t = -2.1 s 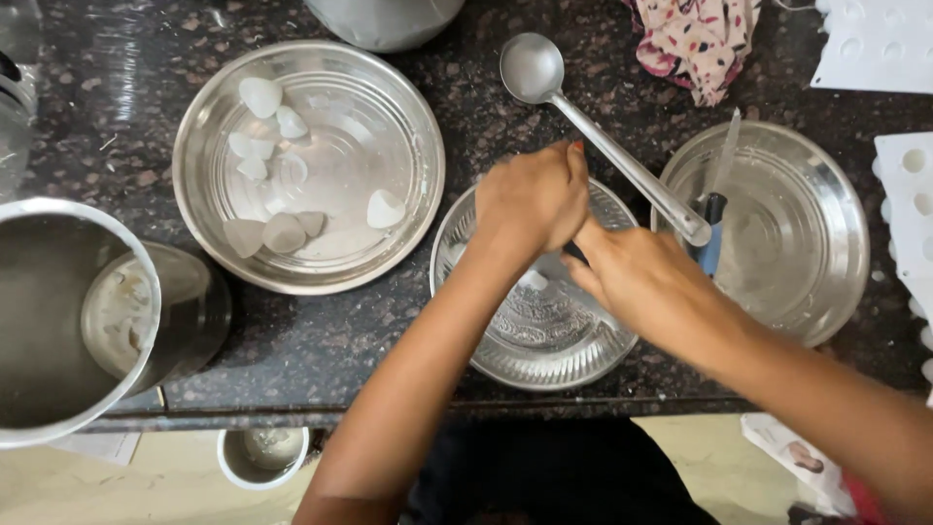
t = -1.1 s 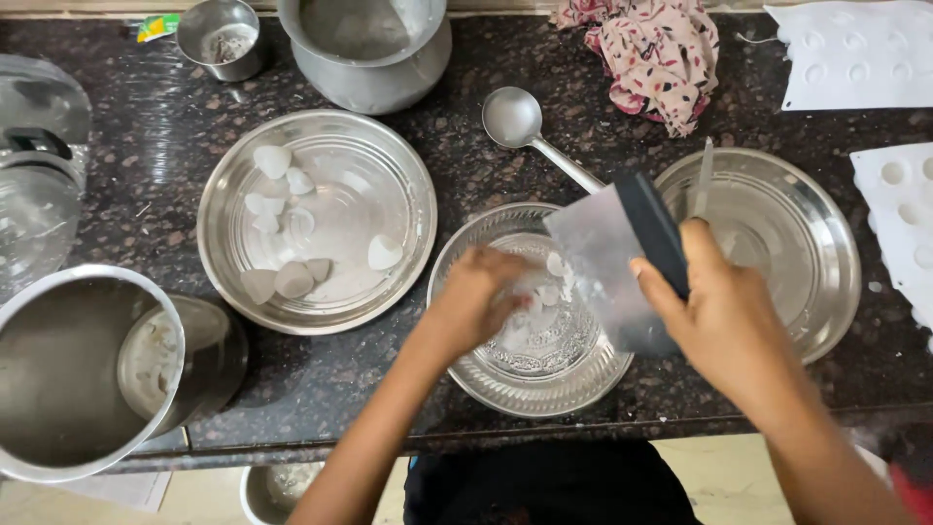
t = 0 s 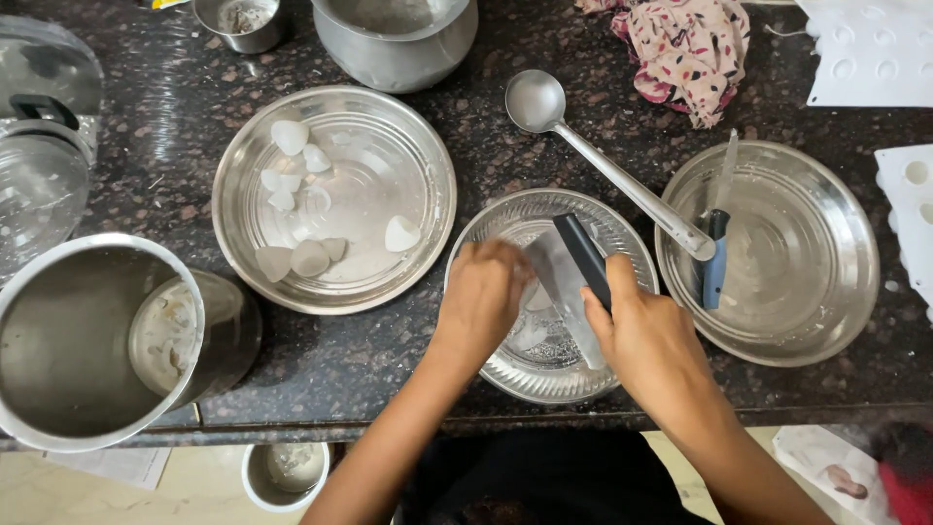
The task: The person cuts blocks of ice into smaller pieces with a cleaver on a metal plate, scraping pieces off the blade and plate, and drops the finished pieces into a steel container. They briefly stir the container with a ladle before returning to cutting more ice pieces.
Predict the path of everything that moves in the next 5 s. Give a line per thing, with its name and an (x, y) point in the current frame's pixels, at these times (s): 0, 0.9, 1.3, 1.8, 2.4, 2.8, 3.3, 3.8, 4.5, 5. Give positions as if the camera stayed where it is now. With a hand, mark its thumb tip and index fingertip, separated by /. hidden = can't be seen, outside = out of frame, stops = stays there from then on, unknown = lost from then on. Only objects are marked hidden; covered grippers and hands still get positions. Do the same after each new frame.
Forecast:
steel scraper blade with black handle: (571, 284) (578, 276) (589, 280) (587, 276) (559, 290) (559, 279) (553, 273) (618, 285) (530, 291) (508, 270)
left hand: (530, 291)/(528, 283) (564, 226)/(604, 232) (575, 223)/(609, 234) (500, 317)/(499, 284) (500, 309)/(504, 294) (565, 218)/(545, 182) (544, 210)/(528, 167) (523, 316)/(499, 303) (497, 313)/(497, 312) (504, 305)/(501, 304)
right hand: (586, 295)/(614, 278) (576, 298)/(598, 288) (581, 300)/(606, 276) (600, 284)/(636, 275) (571, 295)/(602, 284) (559, 303)/(580, 279) (557, 279)/(578, 253) (634, 287)/(661, 276) (544, 300)/(571, 287) (524, 289)/(544, 268)

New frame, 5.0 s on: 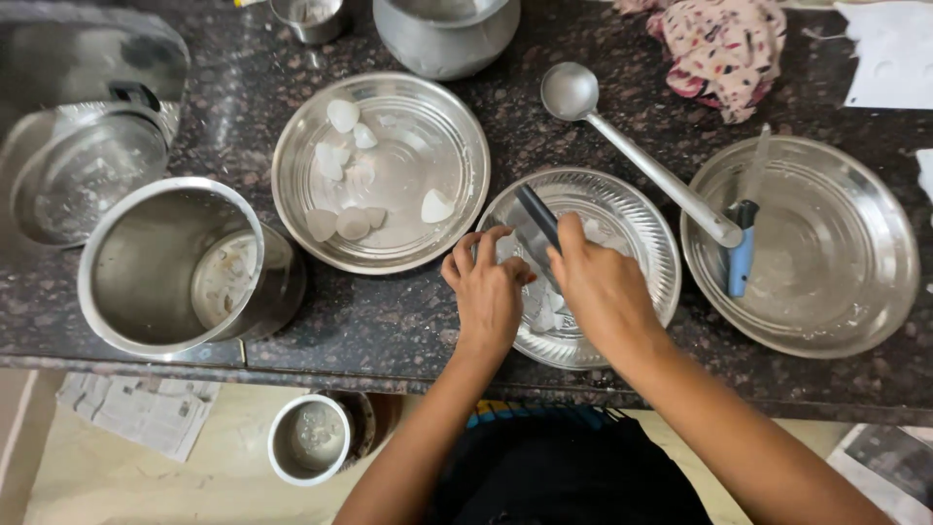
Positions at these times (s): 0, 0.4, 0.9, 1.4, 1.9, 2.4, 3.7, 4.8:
steel scraper blade with black handle: (534, 236) (609, 241) (738, 254) (570, 266) (569, 269) (583, 256) (656, 264) (632, 264)
chopped white ice pieces: (548, 312) (548, 312) (548, 312) (548, 312) (548, 312) (571, 263) (625, 217) (625, 217)
left hand: (529, 277)/(526, 277) (521, 302)/(521, 282) (577, 285)/(564, 271) (543, 330)/(522, 306) (535, 315)/(516, 300) (553, 310)/(542, 295) (569, 321)/(588, 307) (628, 185)/(628, 168)
right hand: (549, 255)/(568, 234) (625, 239)/(656, 229) (752, 250)/(767, 239) (584, 266)/(608, 247) (580, 268)/(601, 241) (592, 256)/(614, 230) (671, 267)/(701, 252) (621, 277)/(647, 258)

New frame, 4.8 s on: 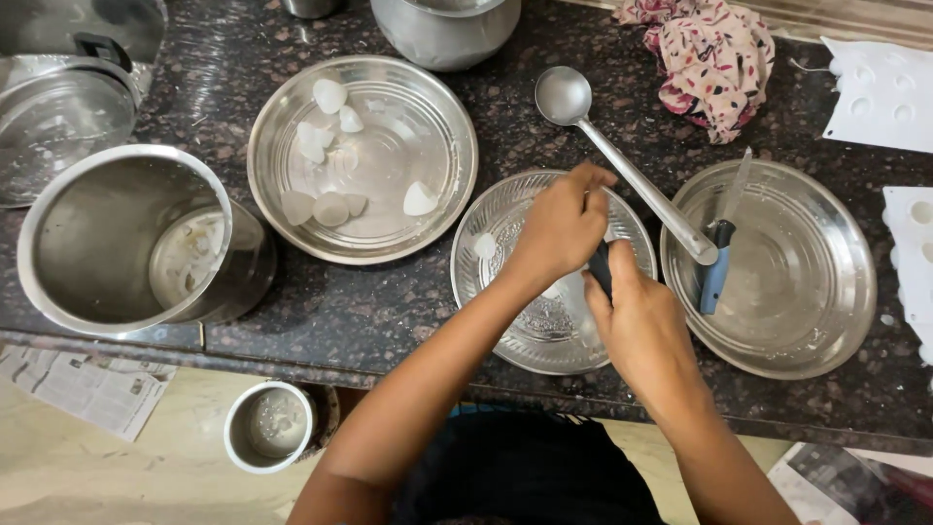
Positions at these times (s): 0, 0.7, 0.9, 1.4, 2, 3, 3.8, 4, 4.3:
steel scraper blade with black handle: (599, 268) (573, 257) (575, 261) (562, 254) (606, 265) (588, 259) (616, 272) (553, 289) (572, 250)
left hand: (601, 189)/(603, 173) (561, 203)/(608, 195) (562, 201)/(609, 191) (554, 186)/(587, 190) (547, 309)/(540, 299) (592, 199)/(584, 193) (481, 281)/(477, 262) (474, 270)/(473, 262) (490, 280)/(482, 249)
right hand: (587, 280)/(613, 263) (568, 271)/(588, 250) (569, 272)/(592, 254) (562, 267)/(582, 248) (617, 264)/(643, 259) (582, 274)/(610, 247) (637, 271)/(663, 258) (568, 294)/(591, 272) (583, 255)/(609, 240)

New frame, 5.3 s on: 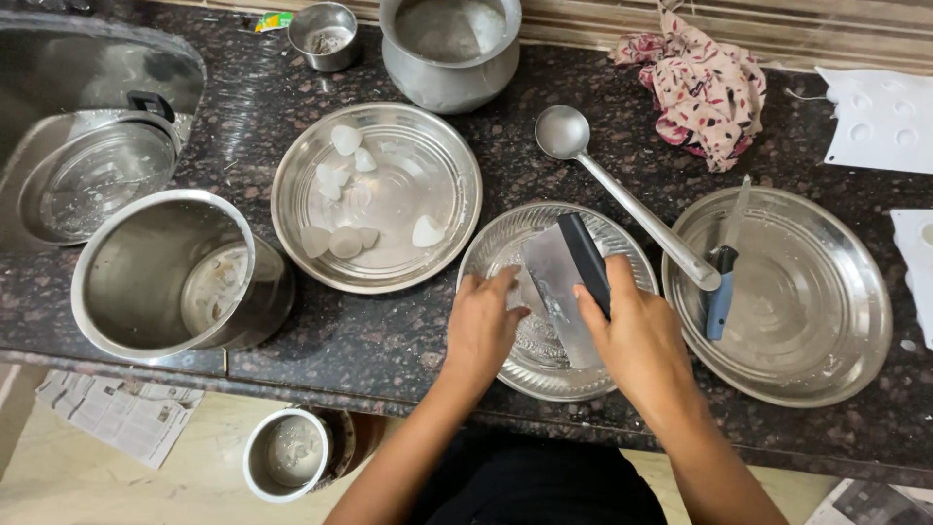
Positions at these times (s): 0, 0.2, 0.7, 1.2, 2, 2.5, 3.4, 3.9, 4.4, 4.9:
steel scraper blade with black handle: (569, 286) (563, 286) (567, 280) (569, 281) (605, 280) (581, 293) (576, 283) (631, 280) (596, 284) (588, 276)
left hand: (522, 312)/(520, 274) (516, 240)/(499, 216) (554, 221)/(594, 217) (554, 222)/(591, 224) (525, 258)/(519, 234) (549, 304)/(538, 302) (566, 217)/(587, 225) (560, 270)/(560, 245) (554, 291)/(553, 282) (540, 287)/(543, 290)
right hand: (577, 288)/(603, 271) (572, 294)/(599, 277) (560, 296)/(580, 271) (561, 295)/(581, 275) (614, 279)/(642, 269) (590, 296)/(617, 279) (574, 292)/(591, 271) (643, 281)/(669, 272) (606, 286)/(634, 275) (596, 273)/(620, 252)

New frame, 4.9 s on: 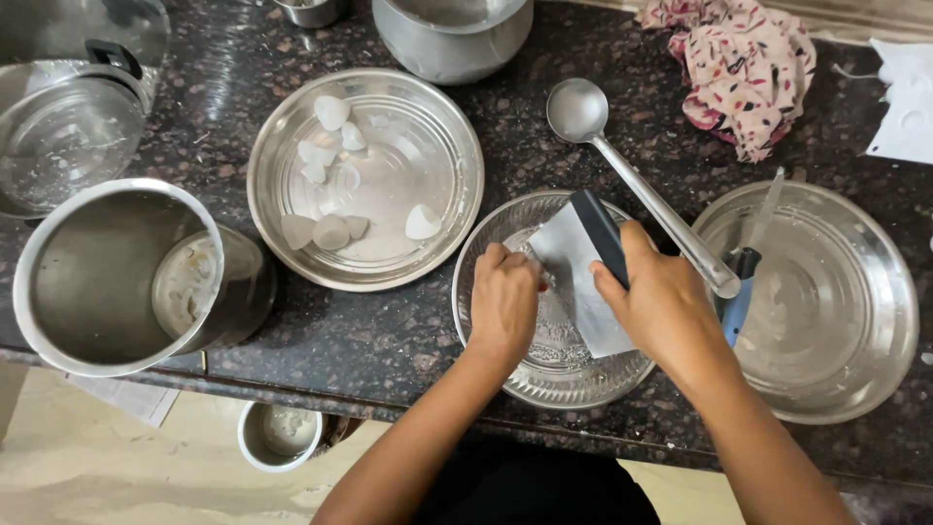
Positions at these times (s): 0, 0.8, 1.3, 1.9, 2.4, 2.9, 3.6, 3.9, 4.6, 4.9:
steel scraper blade with black handle: (583, 271) (558, 310) (541, 285) (596, 281) (595, 293) (600, 308) (552, 277) (570, 289) (591, 295) (605, 303)
left hand: (532, 279)/(536, 281) (482, 288)/(487, 273) (415, 257)/(394, 218) (541, 299)/(518, 274) (512, 201)/(510, 196) (670, 171)/(630, 142) (559, 206)/(580, 159) (576, 218)/(586, 168) (590, 209)/(620, 160) (561, 185)/(564, 142)
right hand: (592, 269)/(620, 245) (571, 310)/(600, 290) (566, 292)/(584, 277) (606, 282)/(636, 269) (605, 309)/(639, 298) (597, 313)/(618, 263) (559, 299)/(581, 284) (568, 301)/(586, 263) (590, 320)/(613, 279) (606, 315)/(642, 304)

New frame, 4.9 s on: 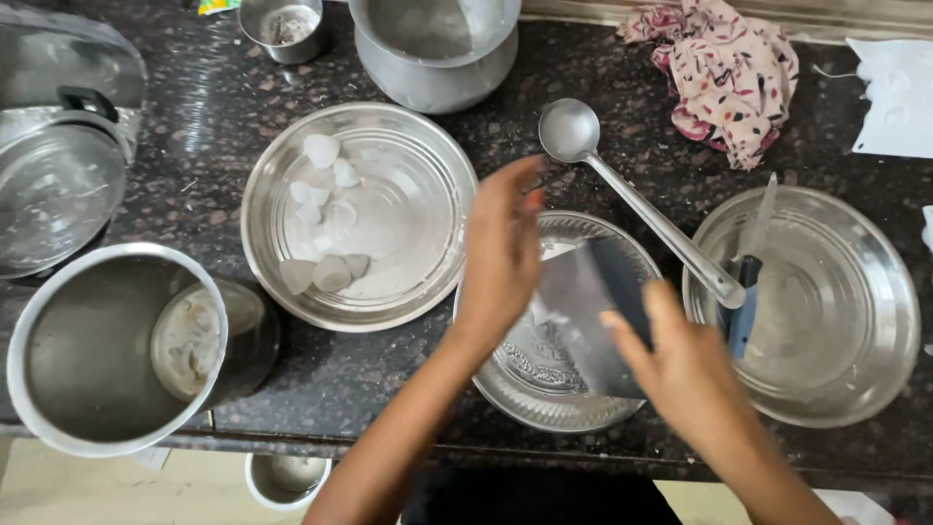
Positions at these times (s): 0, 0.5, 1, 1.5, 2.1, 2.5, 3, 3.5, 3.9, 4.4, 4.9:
steel scraper blade with black handle: (595, 314) (605, 320) (602, 335) (585, 327) (566, 313) (550, 308) (723, 286) (537, 324) (615, 297) (617, 294) (580, 278)
chopped white ice pieces: (554, 262) (554, 262) (554, 262) (554, 262) (554, 262) (554, 262) (554, 262) (554, 262) (561, 300) (587, 327) (587, 327)
left hand: (542, 203)/(541, 163) (551, 341)/(525, 319) (673, 181)/(637, 139) (594, 228)/(604, 184) (566, 237)/(584, 194) (534, 241)/(555, 205) (567, 315)/(552, 280) (469, 327)/(461, 291) (474, 332)/(463, 296) (549, 275)/(546, 249) (559, 195)/(560, 181)
right hand: (597, 326)/(631, 311) (623, 329)/(656, 318) (595, 346)/(621, 327) (581, 335)/(611, 316) (573, 341)/(593, 321) (599, 337)/(583, 308) (736, 295)/(763, 288) (561, 337)/(577, 307) (633, 302)/(655, 281) (628, 296)/(660, 281) (583, 316)/(609, 295)

